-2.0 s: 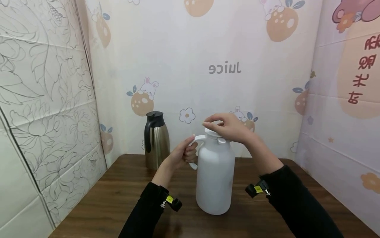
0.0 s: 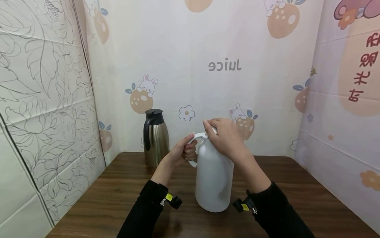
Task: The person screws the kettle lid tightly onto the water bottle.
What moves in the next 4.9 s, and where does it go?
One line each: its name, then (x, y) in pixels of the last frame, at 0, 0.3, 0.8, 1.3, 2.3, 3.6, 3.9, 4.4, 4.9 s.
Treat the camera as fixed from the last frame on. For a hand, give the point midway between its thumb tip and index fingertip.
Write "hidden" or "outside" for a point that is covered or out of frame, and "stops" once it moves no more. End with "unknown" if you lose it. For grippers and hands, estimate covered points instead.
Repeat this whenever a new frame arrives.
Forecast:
right hand: (210, 123) (210, 127) (209, 132) (207, 131) (206, 128) (207, 128) (207, 128) (211, 133) (212, 133)

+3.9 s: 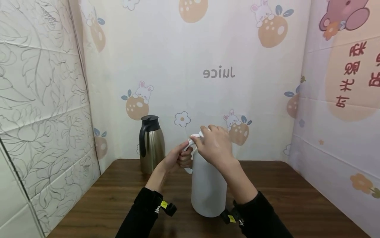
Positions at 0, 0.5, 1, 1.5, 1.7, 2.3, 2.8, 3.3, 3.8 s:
white thermos kettle: (210, 178) (209, 177) (209, 176) (212, 173) (214, 172) (208, 172) (207, 171) (207, 170) (205, 166)
white kettle lid: (208, 136) (208, 136) (209, 135) (214, 133) (216, 132) (209, 131) (208, 130) (207, 130) (206, 128)
left hand: (191, 149) (190, 149) (191, 148) (203, 158) (209, 163) (216, 170) (219, 168) (217, 165) (210, 158)
right hand: (203, 133) (206, 138) (207, 138) (215, 138) (219, 138) (219, 138) (218, 135) (218, 135) (222, 130)

